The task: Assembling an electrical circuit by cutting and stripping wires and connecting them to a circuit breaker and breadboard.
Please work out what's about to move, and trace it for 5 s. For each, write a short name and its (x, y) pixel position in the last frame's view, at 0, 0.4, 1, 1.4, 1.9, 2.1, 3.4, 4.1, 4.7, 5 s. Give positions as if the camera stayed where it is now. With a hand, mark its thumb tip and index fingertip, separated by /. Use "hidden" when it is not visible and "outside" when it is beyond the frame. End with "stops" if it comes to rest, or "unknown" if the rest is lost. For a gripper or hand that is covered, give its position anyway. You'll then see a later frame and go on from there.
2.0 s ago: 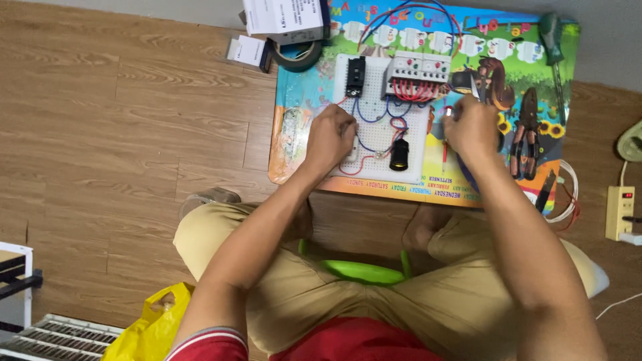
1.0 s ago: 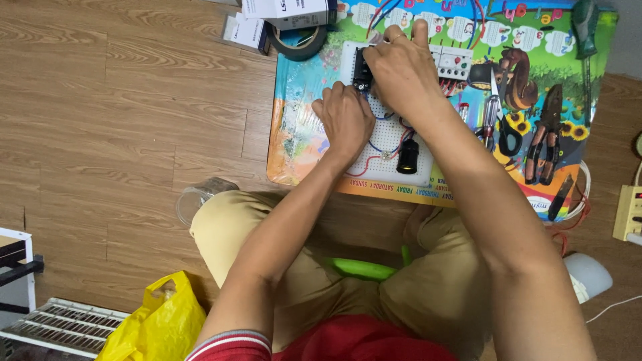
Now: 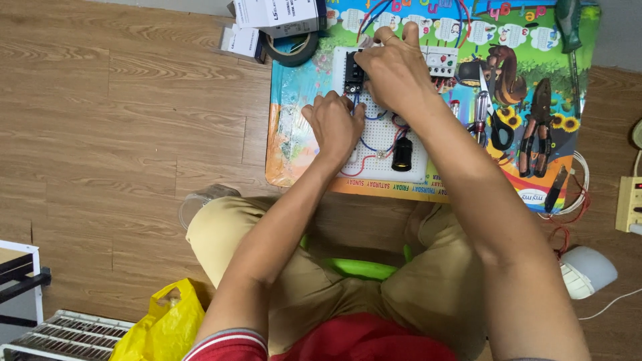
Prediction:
left hand: (361, 107)/(349, 113) (355, 103)/(353, 113) (326, 101)/(331, 108) (339, 139)/(343, 131) (357, 140)/(357, 136) (365, 145)/(362, 139) (338, 134)/(359, 109) (247, 60)/(244, 113) (242, 97)/(245, 144) (266, 98)/(277, 134)
right hand: (372, 82)/(369, 69) (378, 71)/(370, 73) (389, 53)/(383, 46) (451, 156)/(447, 151) (429, 158)/(427, 148) (425, 159)/(426, 147) (429, 160)/(426, 149) (564, 114)/(573, 171) (560, 119)/(559, 161) (540, 116)/(536, 152)

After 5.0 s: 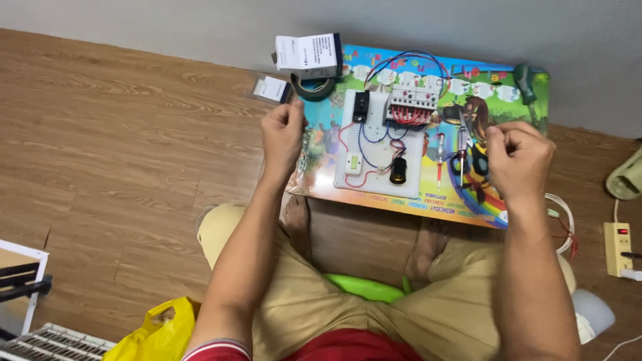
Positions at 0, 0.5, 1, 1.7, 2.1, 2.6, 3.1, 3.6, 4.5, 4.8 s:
left hand: (298, 101)/(302, 128) (336, 121)/(331, 134) (335, 141)/(345, 120) (330, 143)/(339, 140) (330, 117)/(309, 135) (333, 114)/(333, 110) (366, 108)/(367, 73) (359, 119)/(366, 90) (366, 97)/(366, 95) (363, 115)/(367, 95)
right hand: (494, 128)/(495, 154) (487, 135)/(494, 162) (462, 152)/(466, 148) (451, 152)/(456, 149) (455, 150)/(458, 152) (452, 151)/(453, 151) (462, 152)/(466, 147) (466, 154)/(472, 150) (457, 160)/(462, 155) (456, 162)/(459, 156)

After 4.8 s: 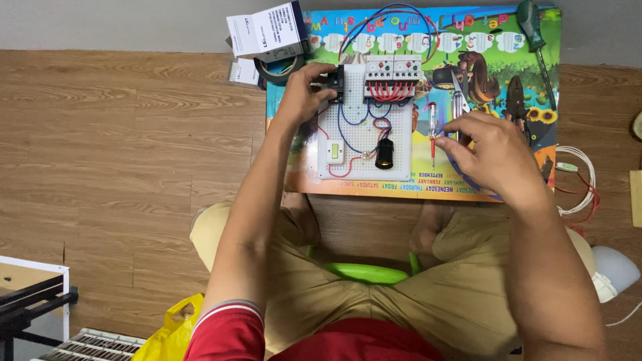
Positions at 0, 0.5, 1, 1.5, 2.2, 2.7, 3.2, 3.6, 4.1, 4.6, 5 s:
left hand: (336, 94)/(337, 69) (323, 134)/(321, 132) (329, 143)/(312, 148) (334, 144)/(320, 144) (339, 140)/(322, 138) (333, 112)/(322, 108) (333, 113)/(322, 105) (331, 111)/(320, 106) (329, 111)/(317, 104) (327, 110)/(316, 102) (325, 109)/(312, 100)
right hand: (441, 140)/(445, 132) (436, 141)/(441, 133) (428, 141)/(434, 134) (422, 142)/(428, 130) (419, 104)/(423, 67) (408, 71)/(398, 50) (433, 86)/(407, 62) (430, 85)/(406, 64) (432, 86)/(409, 59) (401, 88)/(382, 53) (399, 92)/(379, 61)

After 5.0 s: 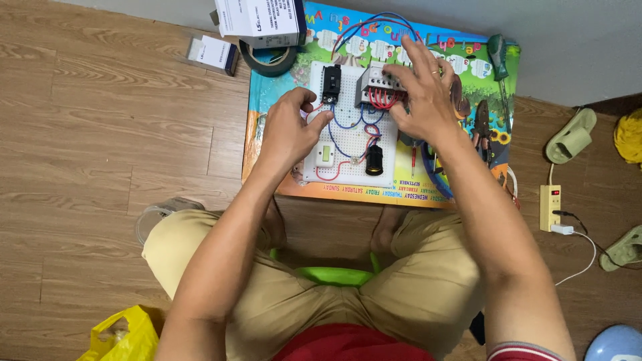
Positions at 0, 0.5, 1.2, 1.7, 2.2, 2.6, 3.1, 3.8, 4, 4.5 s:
right hand: (400, 105)/(386, 71) (403, 100)/(389, 79) (430, 102)/(412, 81) (428, 104)/(414, 84) (406, 106)/(389, 81) (439, 89)/(427, 74) (438, 92)/(433, 72) (394, 125)/(385, 116) stops

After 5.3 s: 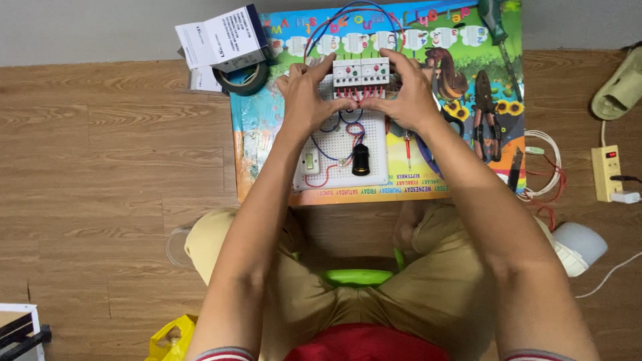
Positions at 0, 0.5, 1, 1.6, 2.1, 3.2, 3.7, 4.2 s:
left hand: (360, 105)/(335, 52) (359, 104)/(335, 55) (359, 107)/(336, 56) (357, 102)/(337, 59) (360, 113)/(333, 58) (351, 117)/(325, 60) (283, 160)/(284, 146) (339, 154)/(343, 134)
right hand: (360, 104)/(380, 51) (362, 103)/(381, 57) (366, 102)/(388, 60) (363, 105)/(386, 63) (366, 114)/(390, 66) (363, 112)/(394, 62) (378, 142)/(360, 136) (410, 146)/(409, 132)

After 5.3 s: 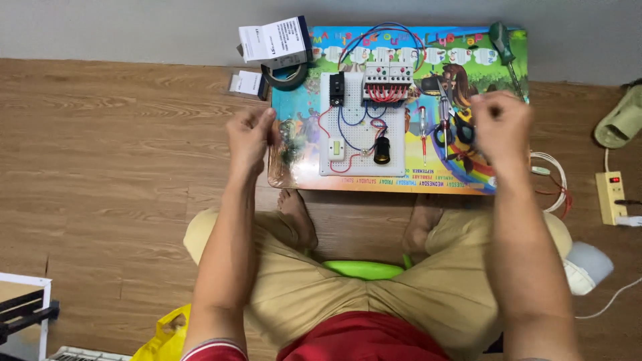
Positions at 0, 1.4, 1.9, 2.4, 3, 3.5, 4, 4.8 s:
left hand: (273, 110)/(274, 116) (293, 109)/(290, 91) (289, 109)/(287, 90) (291, 105)/(285, 89) (285, 100)/(279, 88) (281, 98)/(275, 88) (284, 99)/(277, 88) (290, 102)/(283, 90)
right hand: (474, 98)/(472, 108) (452, 98)/(453, 94) (458, 99)/(455, 96) (461, 100)/(460, 96) (469, 100)/(462, 95) (466, 95)/(468, 88) (466, 93)/(468, 82) (475, 89)/(481, 75)

